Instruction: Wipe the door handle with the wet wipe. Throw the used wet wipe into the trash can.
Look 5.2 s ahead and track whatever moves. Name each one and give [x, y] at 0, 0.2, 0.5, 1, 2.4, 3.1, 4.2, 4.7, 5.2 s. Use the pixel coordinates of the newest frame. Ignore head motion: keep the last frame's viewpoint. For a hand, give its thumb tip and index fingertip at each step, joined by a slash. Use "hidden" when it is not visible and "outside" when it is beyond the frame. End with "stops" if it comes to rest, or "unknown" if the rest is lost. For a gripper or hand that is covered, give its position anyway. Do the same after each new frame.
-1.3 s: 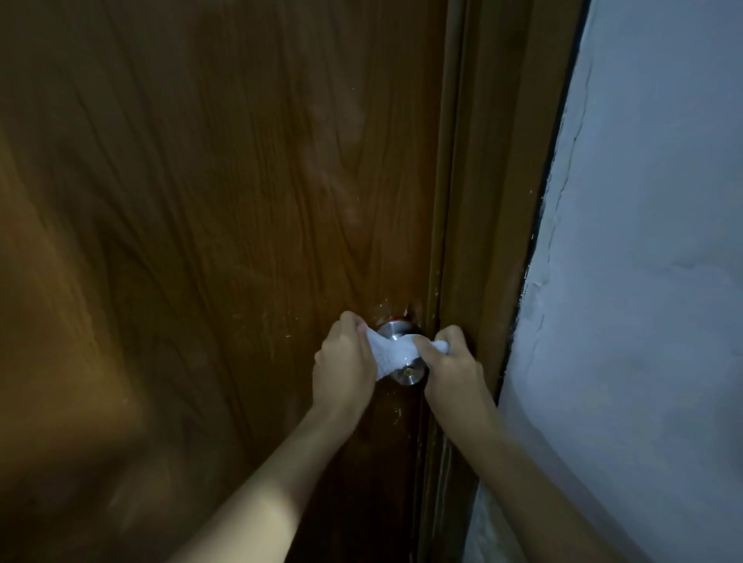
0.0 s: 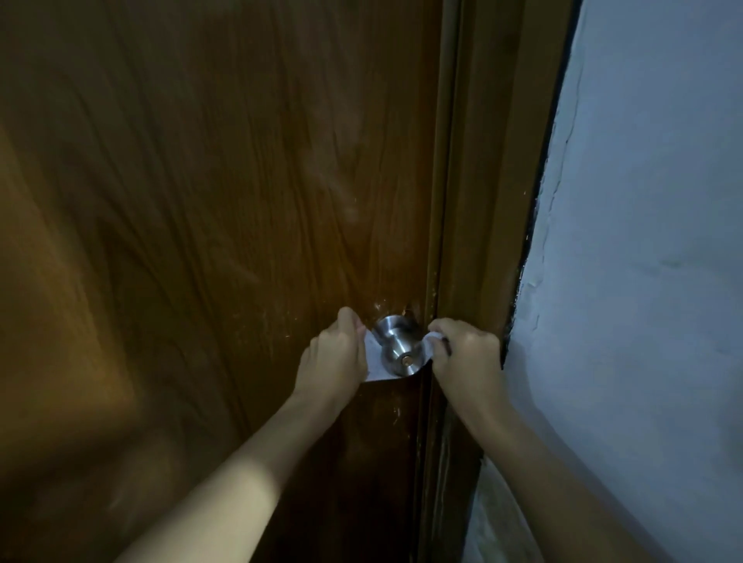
white wet wipe: [378, 367] [375, 348] [395, 375] [375, 354] [378, 353] [381, 420] outside hidden hidden
left hand: [364, 323]/[362, 324] [372, 295]/[369, 294] [385, 322]/[384, 318] [361, 295]/[362, 297] [347, 342]/[349, 331] [366, 387]/[370, 381] outside unknown
right hand: [432, 334]/[427, 332] [427, 344]/[417, 341] [428, 320]/[426, 305] [433, 352]/[423, 352] [429, 356]/[420, 348] [405, 398]/[420, 394] outside unknown

